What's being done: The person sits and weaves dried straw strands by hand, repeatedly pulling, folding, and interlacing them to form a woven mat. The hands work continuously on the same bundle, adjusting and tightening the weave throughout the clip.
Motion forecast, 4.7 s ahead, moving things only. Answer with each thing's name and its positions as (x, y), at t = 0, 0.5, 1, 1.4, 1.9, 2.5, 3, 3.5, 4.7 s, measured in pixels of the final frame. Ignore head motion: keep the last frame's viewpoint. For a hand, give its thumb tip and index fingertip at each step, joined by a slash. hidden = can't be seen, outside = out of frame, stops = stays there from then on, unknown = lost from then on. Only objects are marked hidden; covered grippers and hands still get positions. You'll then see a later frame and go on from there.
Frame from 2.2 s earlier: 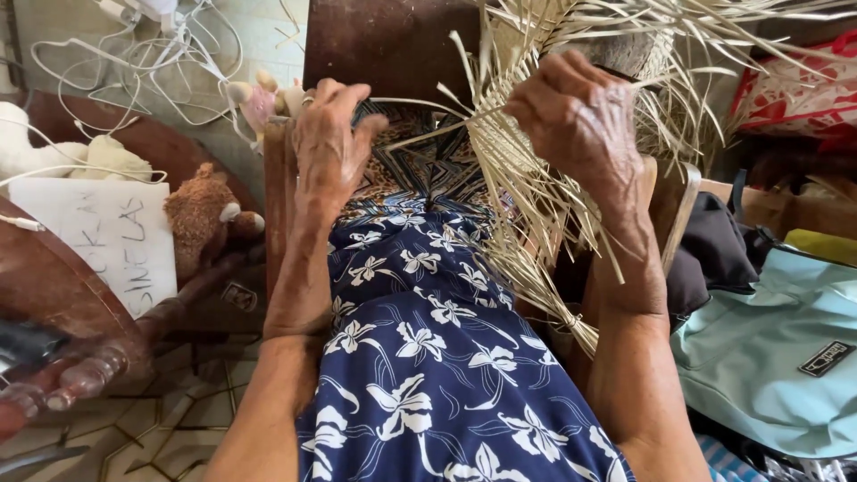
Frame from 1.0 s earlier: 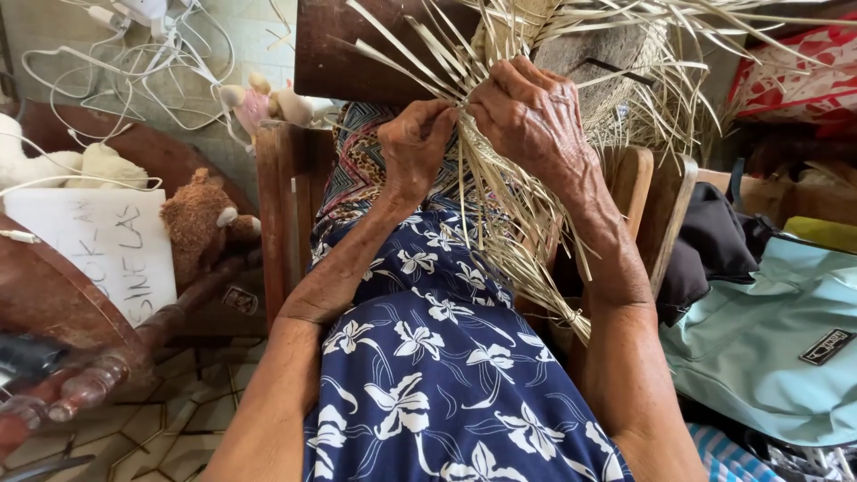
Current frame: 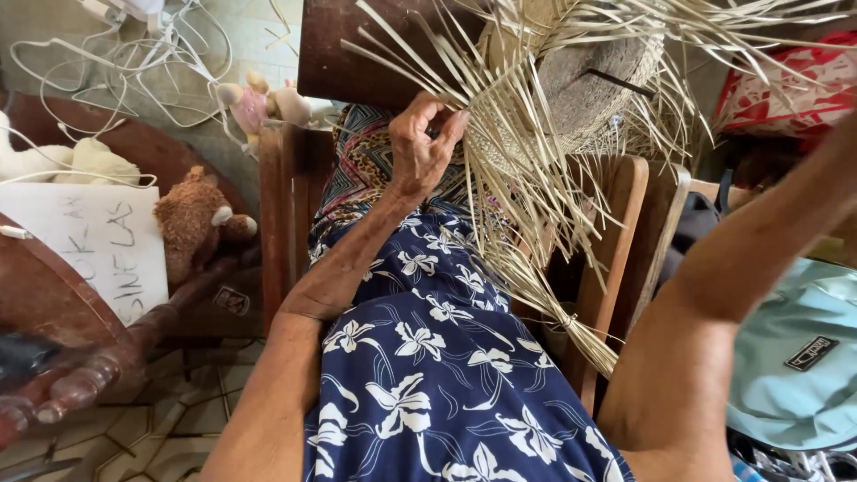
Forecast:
left hand: (465, 110)/(456, 120) (469, 123)/(460, 122) (466, 119)/(460, 118) (455, 109)/(454, 121) (456, 110)/(456, 123) (454, 109)/(448, 125) (457, 112)/(455, 122) (447, 129)/(461, 115) (451, 108)/(463, 97)

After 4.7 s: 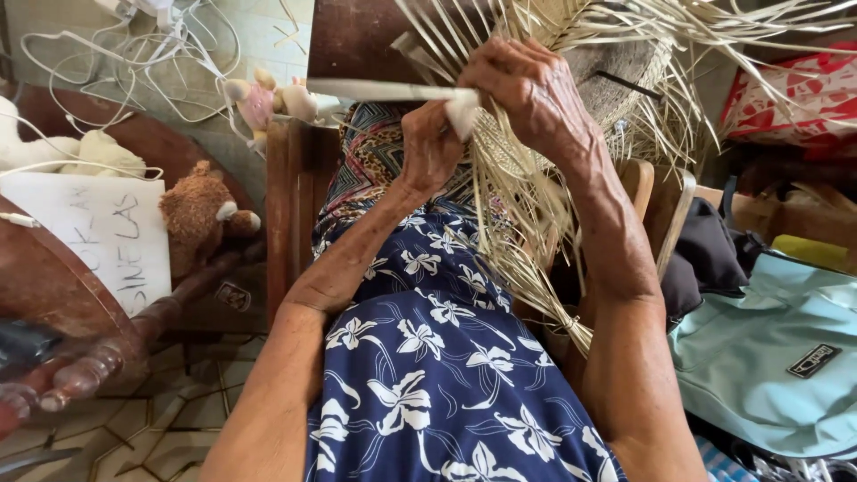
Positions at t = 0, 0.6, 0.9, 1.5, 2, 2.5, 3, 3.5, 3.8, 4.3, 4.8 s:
left hand: (460, 107)/(472, 96) (467, 102)/(476, 97) (473, 94)/(475, 97) (477, 93)/(482, 93) (459, 89)/(480, 84) (484, 82)/(499, 78) (490, 76)/(498, 70) (506, 71)/(510, 70) (505, 65)/(510, 61) (504, 66)/(507, 66) (504, 67)/(501, 60)
right hand: (464, 76)/(469, 79) (479, 55)/(485, 75) (484, 79)/(490, 84) (481, 85)/(494, 83) (466, 75)/(491, 73) (497, 43)/(505, 43) (504, 37)/(510, 51) (513, 49)/(515, 38) (520, 45)/(528, 60) (517, 31)/(542, 43) (527, 74)/(539, 85)

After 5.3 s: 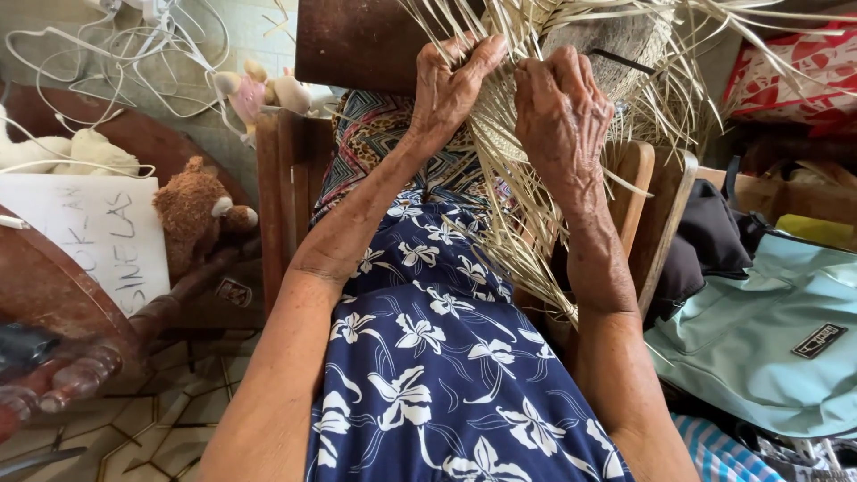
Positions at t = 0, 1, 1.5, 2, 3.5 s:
left hand: (440, 53)/(490, 37) (507, 57)/(499, 56) (503, 56)/(499, 55) (486, 67)/(464, 89) (246, 78)/(269, 84)
right hand: (519, 68)/(529, 76) (642, 203)/(652, 212) (638, 218)/(632, 227) unknown

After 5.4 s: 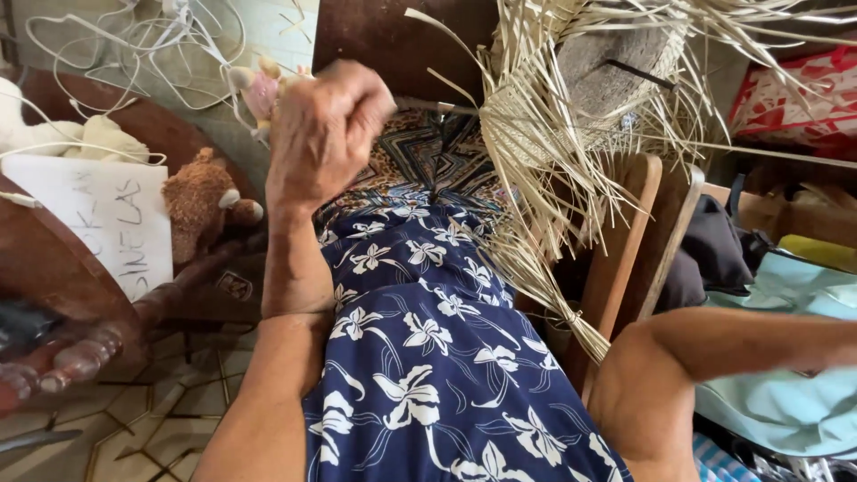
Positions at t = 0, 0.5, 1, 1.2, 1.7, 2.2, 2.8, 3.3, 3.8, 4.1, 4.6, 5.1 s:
single straw strand: (536, 123) (539, 158) (518, 151) (496, 112) (505, 106) (502, 96) (496, 94) (498, 89) hidden hidden hidden hidden
left hand: (360, 86)/(374, 114) (490, 145)/(486, 155) (493, 151)/(489, 157) (409, 111)/(404, 116) (474, 141)/(474, 142) (482, 115)/(478, 111) (473, 106)/(475, 112) (477, 107)/(477, 112) (475, 111)/(475, 114) (476, 113)/(479, 107) (477, 107)/(480, 109) (476, 96)/(480, 96)

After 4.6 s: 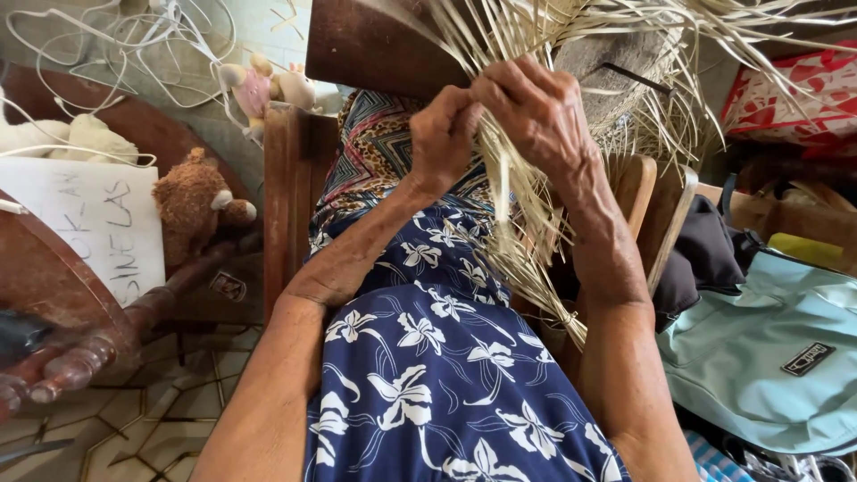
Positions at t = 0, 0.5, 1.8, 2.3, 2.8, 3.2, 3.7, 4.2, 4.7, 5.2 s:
woven straw piece with loose ends: (538, 80) (535, 76) (535, 80) (535, 82) (538, 81) (542, 90) (547, 91) (572, 103) (561, 123) (561, 123)
tied bundle of straw: (537, 285) (537, 285) (537, 285) (537, 285) (537, 285) (537, 285) (537, 285) (537, 285) (603, 331) (596, 310)
single straw strand: hidden hidden hidden hidden hidden hidden hidden hidden (554, 252) (605, 292)
left hand: (476, 100)/(478, 102) (474, 88)/(478, 89) (478, 77)/(483, 79) (486, 79)/(482, 92) (495, 88)/(482, 90) (490, 81)/(465, 112) (497, 81)/(471, 102) (515, 112)/(490, 98) (505, 255)/(486, 254) (349, 177)/(351, 193)
right hand: (489, 74)/(486, 84) (483, 93)/(483, 90) (525, 119)/(506, 132) (525, 75)/(522, 85) (510, 116)/(519, 108) (568, 162)/(579, 167) (645, 206)/(636, 214) (641, 212)/(634, 212) (542, 260)/(540, 263) (695, 341)/(703, 337)

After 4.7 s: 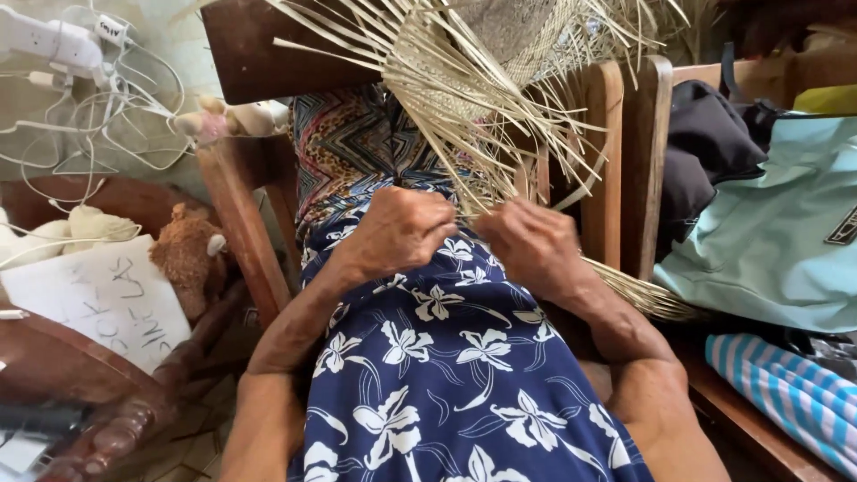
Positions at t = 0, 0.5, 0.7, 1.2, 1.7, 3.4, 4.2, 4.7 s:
woven straw piece with loose ends: (475, 56) (475, 56) (475, 56) (450, 28) outside outside outside outside
tied bundle of straw: (589, 270) (549, 258) stops
single straw strand: (466, 217) (568, 233) (708, 232) (708, 232) (708, 232) hidden hidden hidden
left hand: (454, 227)/(437, 231) (295, 195)/(303, 210) (303, 197)/(288, 185) (411, 58)/(379, 20) outside/(420, 4) outside outside outside
right hand: (491, 221)/(489, 224) (704, 249)/(714, 241) (700, 235)/(733, 213) (497, 45)/outside (413, 82)/(451, 4) outside outside (333, 113)/(316, 124)

